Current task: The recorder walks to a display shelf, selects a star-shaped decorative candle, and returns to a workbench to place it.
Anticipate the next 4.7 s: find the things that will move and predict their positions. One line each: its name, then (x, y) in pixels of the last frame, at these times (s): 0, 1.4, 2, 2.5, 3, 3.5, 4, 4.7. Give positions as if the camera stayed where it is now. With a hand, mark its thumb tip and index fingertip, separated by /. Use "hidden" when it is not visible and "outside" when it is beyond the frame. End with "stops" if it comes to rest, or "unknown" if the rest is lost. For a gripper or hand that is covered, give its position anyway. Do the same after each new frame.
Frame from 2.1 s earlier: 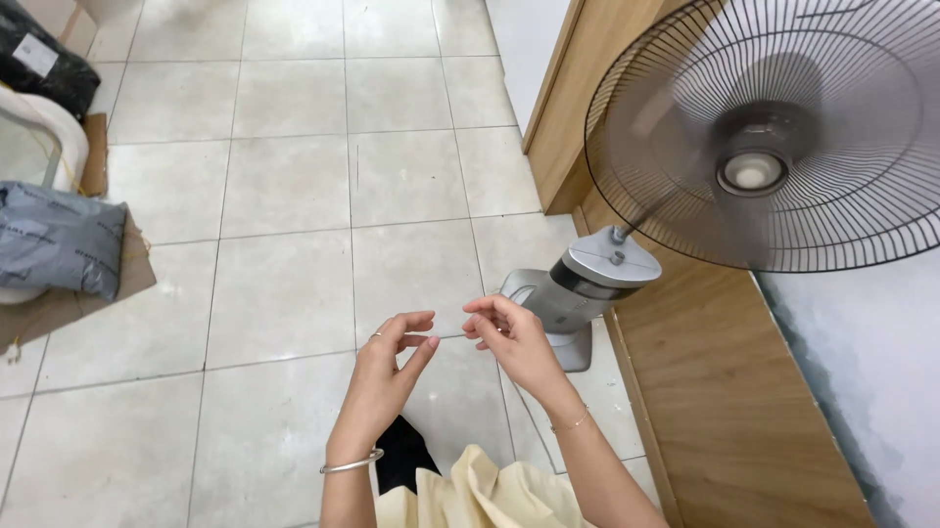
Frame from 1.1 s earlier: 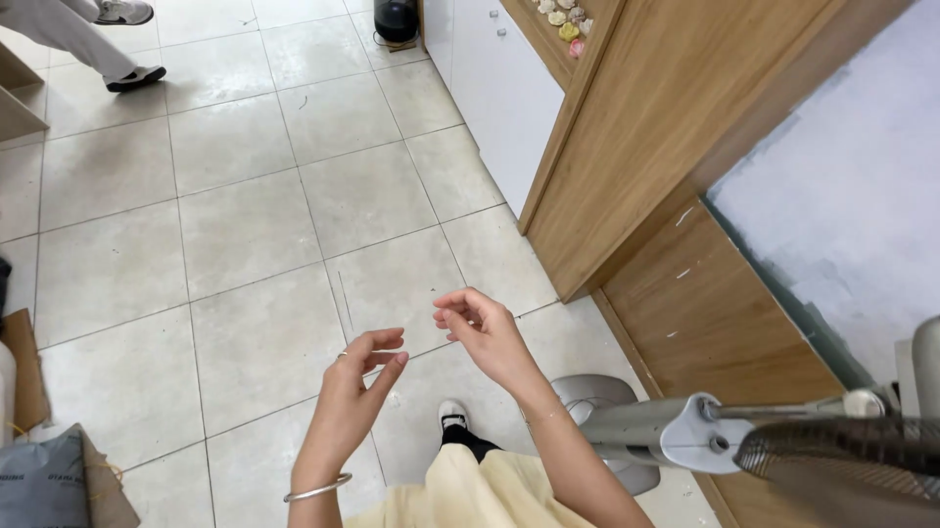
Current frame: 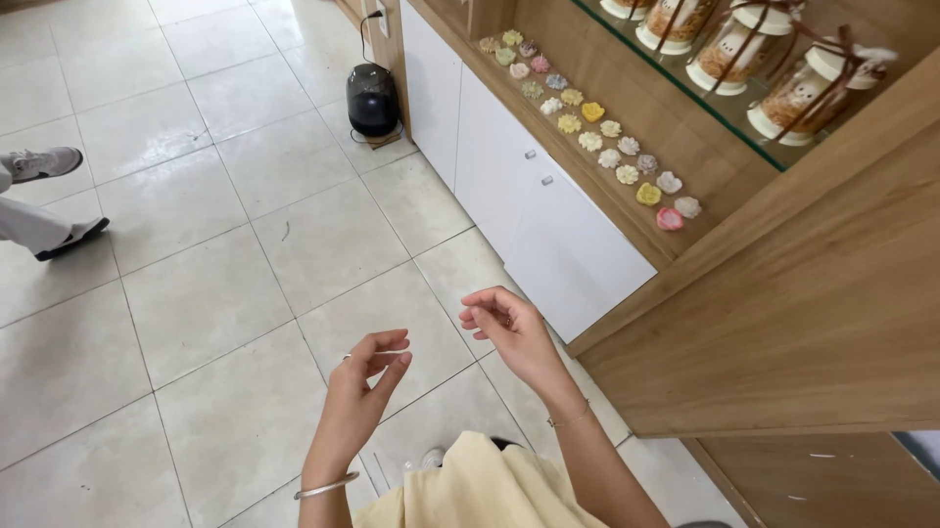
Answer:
white star-shaped candle with seashells: hidden outside outside (468, 2) outside outside outside outside
left hand: (405, 355)/(402, 335) outside outside (465, 10)/outside outside outside outside outside
right hand: (477, 309)/(465, 305) (439, 20)/(434, 24) outside outside outside outside outside outside

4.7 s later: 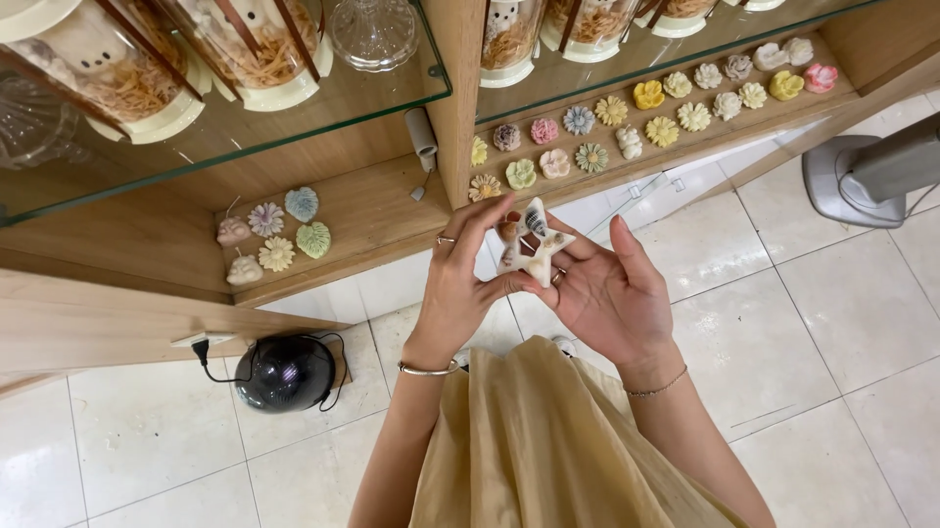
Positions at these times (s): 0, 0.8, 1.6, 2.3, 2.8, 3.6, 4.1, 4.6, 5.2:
white star-shaped candle with seashells: (532, 243) (490, 218) (653, 269) outside outside outside outside outside outside
left hand: (543, 284)/(512, 196) (444, 226)/(524, 218) (654, 299)/(641, 235) outside outside outside outside outside outside
right hand: (621, 218)/(535, 219) (626, 244)/(585, 210) (681, 295)/(667, 255) outside outside outside outside outside outside

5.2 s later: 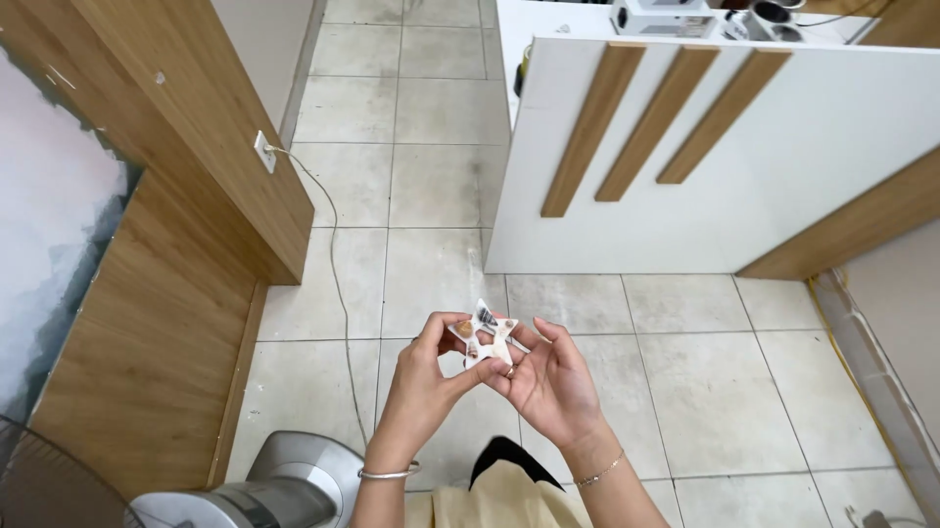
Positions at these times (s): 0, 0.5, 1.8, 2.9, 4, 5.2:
white star-shaped candle with seashells: (485, 336) (452, 128) outside outside outside outside
left hand: (503, 365)/(470, 325) (470, 156)/(442, 139) outside outside outside outside
right hand: (540, 320)/(495, 319) (488, 143)/(465, 144) outside outside outside outside

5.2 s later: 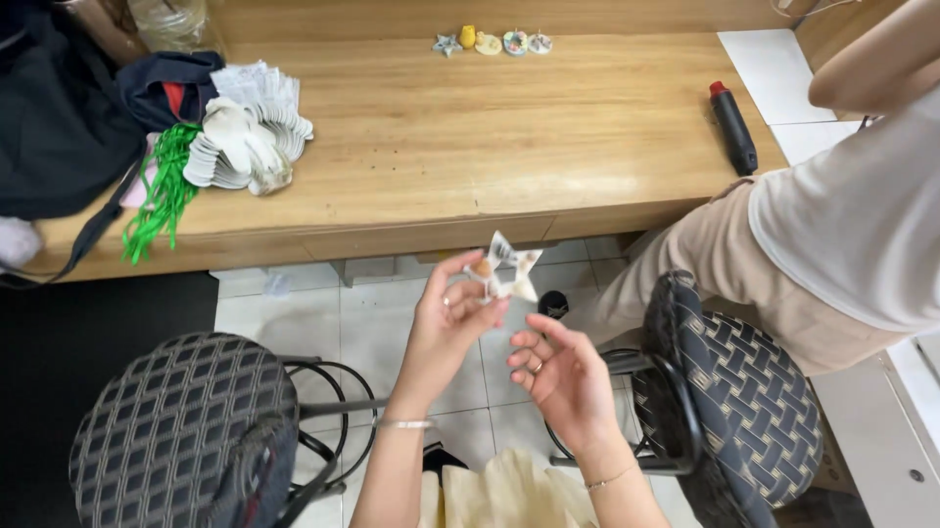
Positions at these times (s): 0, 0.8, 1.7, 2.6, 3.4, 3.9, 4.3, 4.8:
white star-shaped candle with seashells: (504, 270) (459, 95) (428, 90) hidden hidden (421, 43) stops
left hand: (501, 306)/(480, 256) (470, 110)/(448, 75) (433, 102)/(421, 96) (425, 49)/(419, 45) (426, 54)/(424, 58) (429, 125)/(426, 121) (416, 128)/(411, 127) (383, 148)/(374, 143)
right hand: (562, 330)/(529, 320) (477, 112)/(477, 95) (474, 127)/(471, 131) (475, 154)/(472, 157) (478, 157)/(474, 159) (475, 124)/(470, 126) (455, 108)/(447, 109) (416, 95)/(401, 98)

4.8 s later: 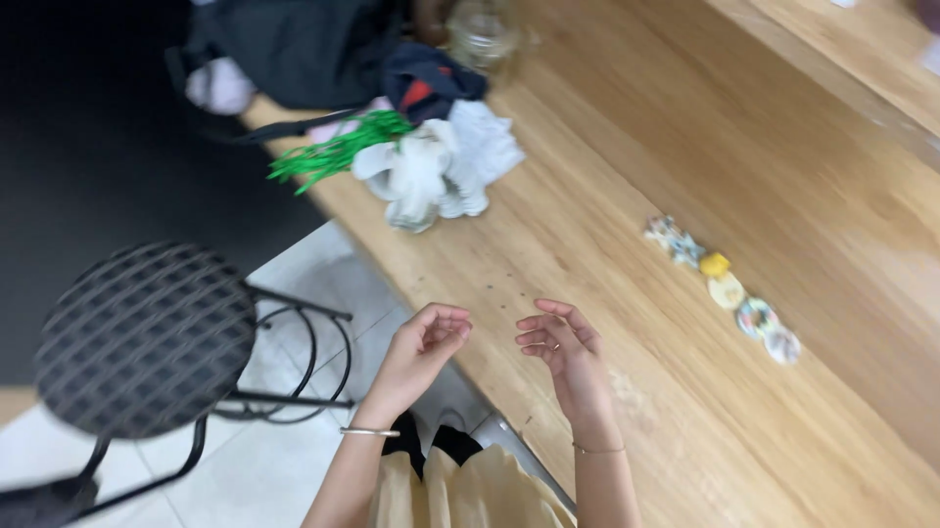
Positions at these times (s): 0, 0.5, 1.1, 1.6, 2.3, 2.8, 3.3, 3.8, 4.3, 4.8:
left hand: (463, 335)/(465, 319) outside/(63, 520) outside outside outside unknown
right hand: (550, 321)/(538, 305) (212, 386)/(190, 381) outside outside outside unknown

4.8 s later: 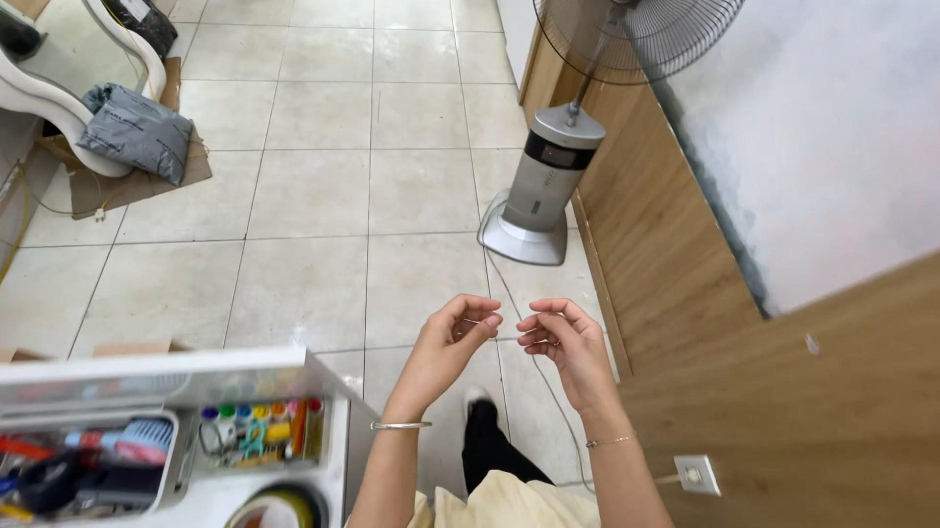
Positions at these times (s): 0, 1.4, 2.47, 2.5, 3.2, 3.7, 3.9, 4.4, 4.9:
left hand: (496, 320)/(499, 311) outside outside outside outside outside outside outside outside
right hand: (546, 313)/(535, 309) outside outside outside outside outside outside outside outside

